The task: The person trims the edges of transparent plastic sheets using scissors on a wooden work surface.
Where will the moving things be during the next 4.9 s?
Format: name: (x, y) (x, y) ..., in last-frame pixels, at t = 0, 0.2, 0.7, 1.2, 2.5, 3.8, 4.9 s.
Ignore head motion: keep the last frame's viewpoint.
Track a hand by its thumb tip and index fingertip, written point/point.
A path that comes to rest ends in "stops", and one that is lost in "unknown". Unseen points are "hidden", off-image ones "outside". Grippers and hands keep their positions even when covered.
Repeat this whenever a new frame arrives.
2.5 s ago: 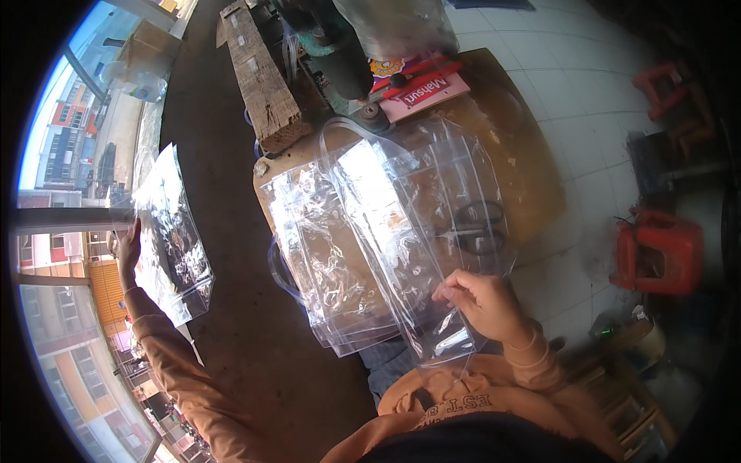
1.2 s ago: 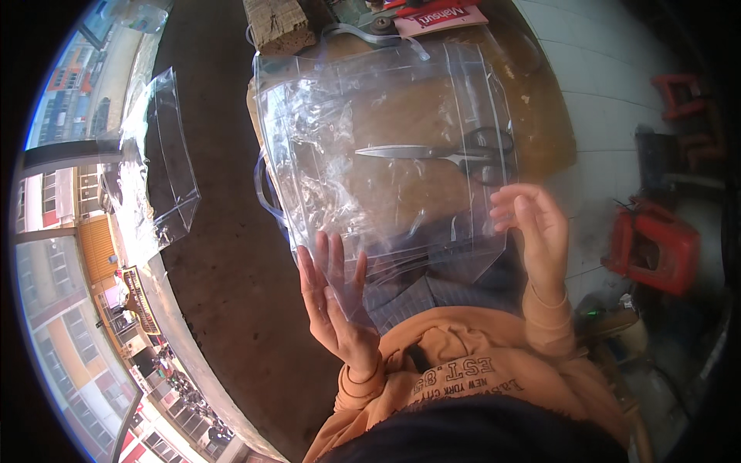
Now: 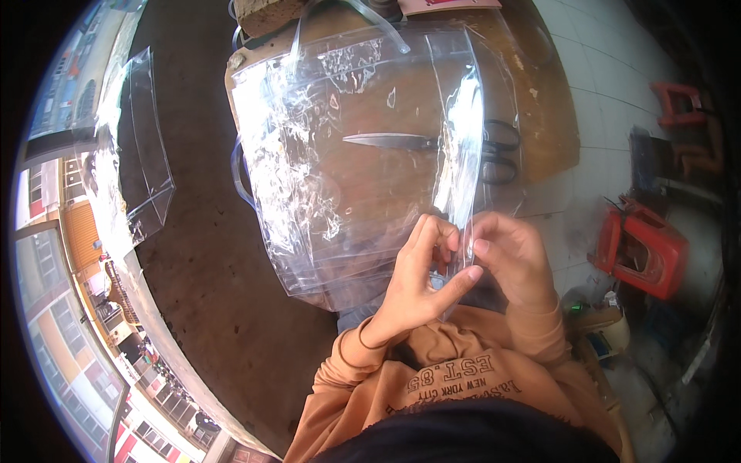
clear plastic bag with handles: (359, 174) (359, 173) (362, 169) (377, 180) (375, 181) (344, 171) (372, 144)
left hand: (474, 271)/(455, 247) (456, 260)/(450, 251) (433, 282)/(432, 280) (458, 247)/(456, 207) (436, 298)/(424, 290) (234, 218)/(232, 208) (184, 206)/(166, 166)
right hand: (476, 243)/(471, 239) (483, 241)/(474, 240) (491, 230)/(492, 223) (490, 200)/(474, 193) (514, 158)/(483, 157) (493, 168)/(483, 116) (463, 216)/(451, 199)

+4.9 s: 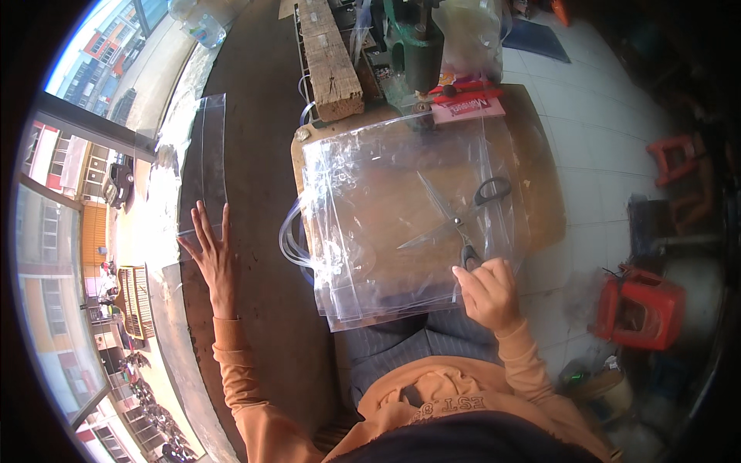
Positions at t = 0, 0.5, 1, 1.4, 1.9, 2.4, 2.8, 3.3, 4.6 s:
clear plastic bag with handles: (195, 179) (332, 233) (370, 250) (374, 248) (381, 257) (386, 257) (382, 255) (371, 259) (367, 266)
left hand: (225, 245)/(219, 205) (397, 319)/(372, 287) (464, 305)/(450, 297) (464, 308)/(455, 304) (436, 323)/(437, 324) (432, 334)/(423, 333) (436, 329)/(423, 319) (443, 295)/(417, 281) (444, 339)/(450, 316)
right hand: (466, 282)/(458, 269) (463, 297)/(447, 265) (470, 287)/(466, 285) (469, 319)/(464, 286) (490, 307)/(475, 275) (500, 296)/(481, 267) (492, 292)/(479, 265) (454, 319)/(459, 303) (463, 307)/(453, 312)

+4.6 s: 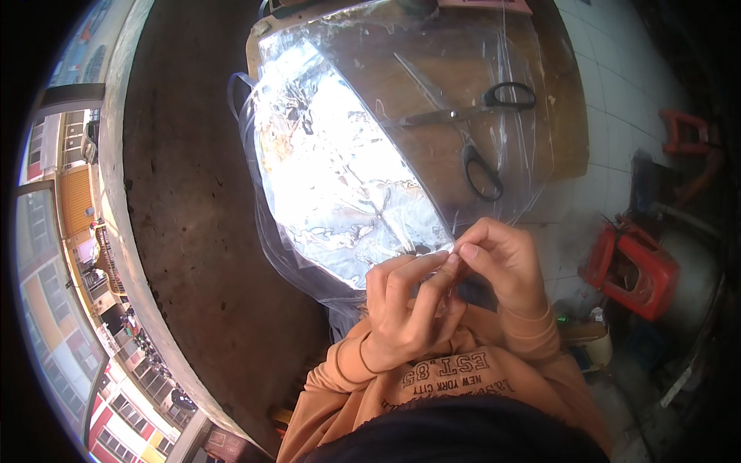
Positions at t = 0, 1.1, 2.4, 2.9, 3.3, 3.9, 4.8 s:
clear plastic bag with handles: (338, 185) (326, 168) (327, 176) stops
black-handled scissors: (454, 115) (461, 232) (455, 245) (452, 244) (453, 242) stops
left hand: (438, 283)/(449, 257) (431, 263)/(436, 250) (430, 270)/(440, 267) (429, 272)/(441, 265) (432, 269)/(441, 263) stops
right hand: (467, 246)/(452, 251) (469, 304)/(486, 255) (474, 324)/(467, 274) (467, 325)/(466, 270) (469, 325)/(465, 271) (471, 321)/(467, 273) (464, 315)/(469, 266)

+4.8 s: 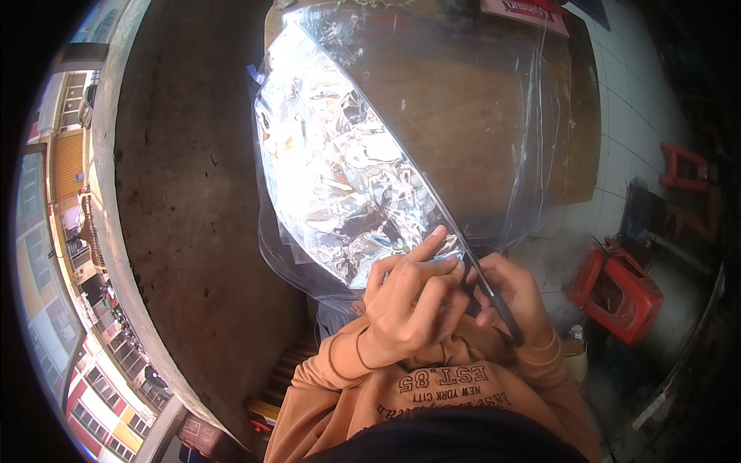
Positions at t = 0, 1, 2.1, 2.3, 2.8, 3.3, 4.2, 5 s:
clear plastic bag with handles: (339, 174) (345, 176) (344, 177) (344, 177) (345, 176) (351, 181) (360, 185) (372, 198)
black-handled scissors: (465, 249) (471, 253) (472, 251) (471, 247) (507, 187) (490, 157) stops
left hand: (442, 276)/(453, 274) (451, 285)/(460, 281) (453, 286)/(463, 280) (454, 285)/(464, 278) (442, 289)/(453, 288) (442, 305)/(449, 304) (461, 339)/(458, 338) (464, 353)/(468, 344)
right hand: (465, 328)/(471, 278) (469, 327)/(470, 273) (470, 321)/(472, 270) (468, 317)/(471, 268) (489, 250)/(523, 210) (455, 264)/(466, 244) (494, 195)/(499, 197) (470, 251)/(480, 233)

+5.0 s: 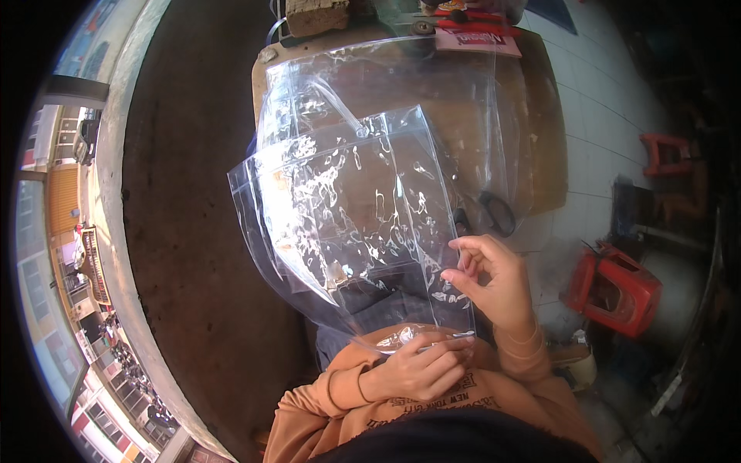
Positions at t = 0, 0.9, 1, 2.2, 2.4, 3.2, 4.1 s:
clear plastic bag with handles: (357, 229) (355, 221) (356, 220) (356, 218) (356, 217) (357, 207) (349, 210)
left hand: (456, 363)/(459, 355) (460, 348)/(465, 341) (460, 346)/(466, 339) (463, 343)/(467, 332) (464, 343)/(468, 330) (450, 340)/(456, 333) outside
right hand: (449, 268)/(457, 251) (453, 260)/(462, 245) (457, 256)/(463, 246) (466, 256)/(475, 255) (462, 263)/(472, 260) (454, 256)/(457, 256) (448, 253)/(461, 249)

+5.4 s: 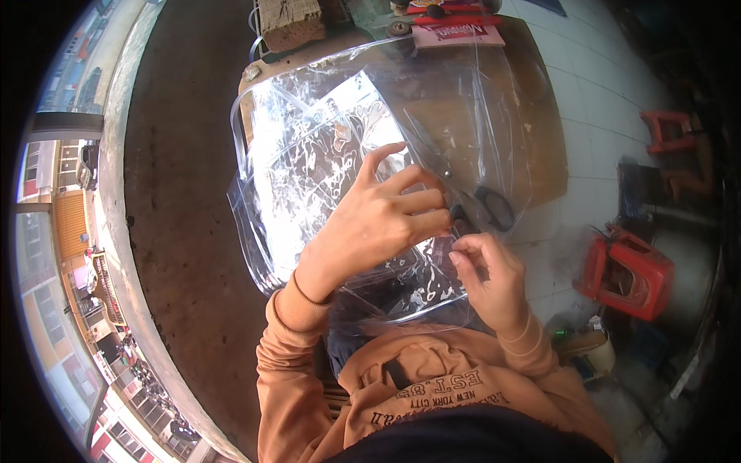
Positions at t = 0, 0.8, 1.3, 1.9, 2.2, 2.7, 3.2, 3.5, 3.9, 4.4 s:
clear plastic bag with handles: (347, 208) (344, 211) (347, 216) (344, 218) (344, 219) (335, 220) (338, 217) (337, 221) (352, 205) (366, 203)
left hand: (435, 235)/(431, 226) (451, 237)/(432, 225) (443, 244)/(439, 232) (455, 265)/(444, 216) (478, 312)/(443, 252) (430, 335)/(434, 300) (439, 330)/(442, 293) (442, 334)/(444, 293) (436, 328)/(423, 287) (324, 329)/(331, 321)
right hand: (453, 256)/(460, 248) (452, 244)/(457, 239) (458, 245)/(457, 242) (461, 250)/(461, 244) (457, 251)/(455, 252) (495, 202)/(499, 197) (441, 275)/(446, 263) (441, 265)/(445, 260) (480, 234)/(480, 235) (501, 195)/(502, 195)

